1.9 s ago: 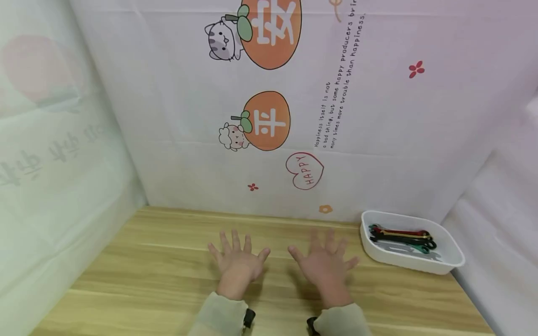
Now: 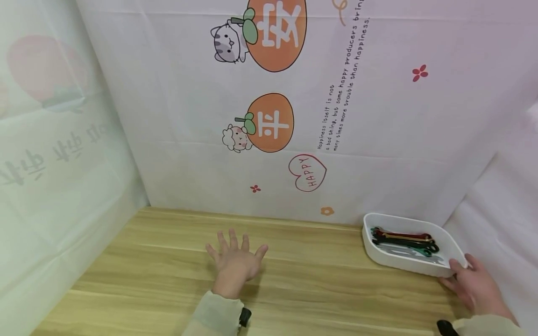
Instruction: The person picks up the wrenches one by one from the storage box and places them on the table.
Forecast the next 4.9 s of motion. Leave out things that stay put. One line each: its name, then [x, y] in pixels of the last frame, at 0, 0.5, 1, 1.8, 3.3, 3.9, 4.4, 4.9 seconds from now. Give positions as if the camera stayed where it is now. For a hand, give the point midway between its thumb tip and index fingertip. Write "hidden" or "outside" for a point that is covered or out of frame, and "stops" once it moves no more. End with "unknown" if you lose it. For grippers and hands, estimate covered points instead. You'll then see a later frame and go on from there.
white plastic storage box: [414, 245] [410, 247] [407, 248] [380, 250] [331, 260] [308, 265] [301, 267] [297, 270]
right hand: [468, 257] [462, 260] [457, 259] [423, 256] [378, 268] [355, 271] [348, 274] [345, 277]

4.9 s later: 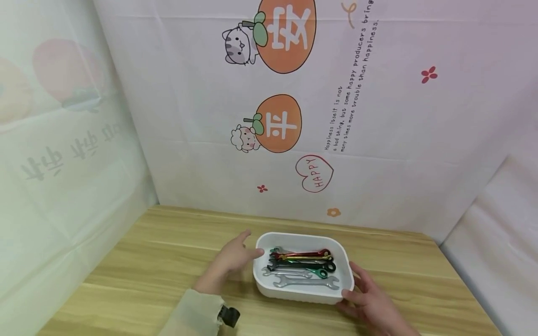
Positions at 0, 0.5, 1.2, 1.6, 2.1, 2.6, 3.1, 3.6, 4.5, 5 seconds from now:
white plastic storage box: [303, 269] [302, 269] [299, 274] [297, 277] stops
left hand: [263, 241] [262, 251] [257, 255] [254, 258] stops
right hand: [351, 277] [350, 278] [346, 283] [347, 288] [345, 292] [345, 294] [360, 275] [377, 225] [313, 255] [304, 282]

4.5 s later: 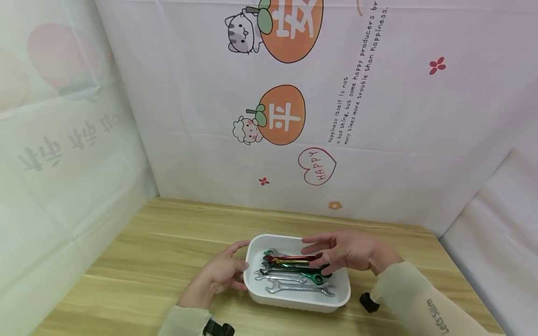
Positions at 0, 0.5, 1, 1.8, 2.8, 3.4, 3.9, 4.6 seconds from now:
large silver open-end wrench: [300, 288] [300, 288] [300, 288] [298, 293] [299, 292] [301, 290] [301, 284] [317, 261]
right hand: [316, 249] [307, 276] [301, 283] [300, 288] [300, 290] [300, 289] [303, 280] [315, 249]

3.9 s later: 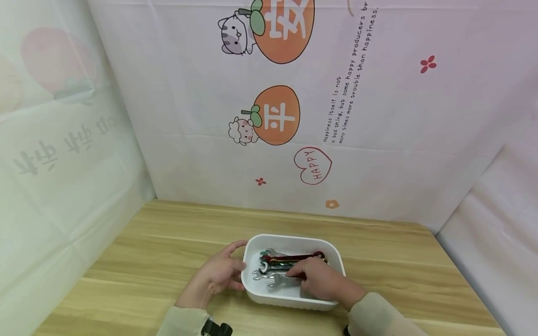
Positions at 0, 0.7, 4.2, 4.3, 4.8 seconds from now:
large silver open-end wrench: [297, 282] [312, 259] [462, 301] stops
right hand: [300, 278] [311, 248] [467, 280] [464, 266] [426, 223]

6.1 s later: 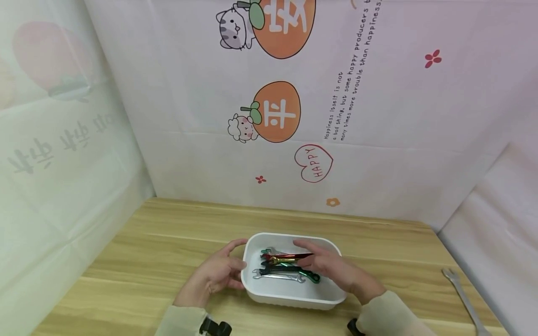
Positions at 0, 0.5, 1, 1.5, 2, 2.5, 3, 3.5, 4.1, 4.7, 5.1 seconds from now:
black ratchet wrench: [293, 269] [293, 269] [293, 269] [293, 273] [293, 273] [295, 264] [308, 249] [331, 239] [394, 253] [436, 292] [437, 298]
right hand: [308, 254] [304, 258] [299, 264] [299, 270] [299, 273] [302, 261] [311, 241] [337, 230] [396, 243] [439, 282] [441, 291]

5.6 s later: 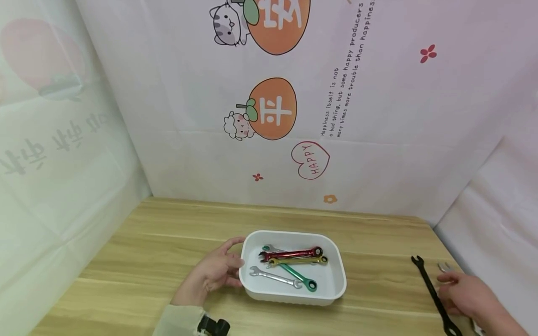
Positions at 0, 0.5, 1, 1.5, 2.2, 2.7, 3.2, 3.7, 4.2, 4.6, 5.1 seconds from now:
black ratchet wrench: [435, 297] [442, 297] [446, 297] stops
right hand: [443, 285] [442, 283] [446, 284] [426, 236] [329, 222] [308, 230] [302, 237] [298, 254] [296, 268] [298, 273] [299, 265]

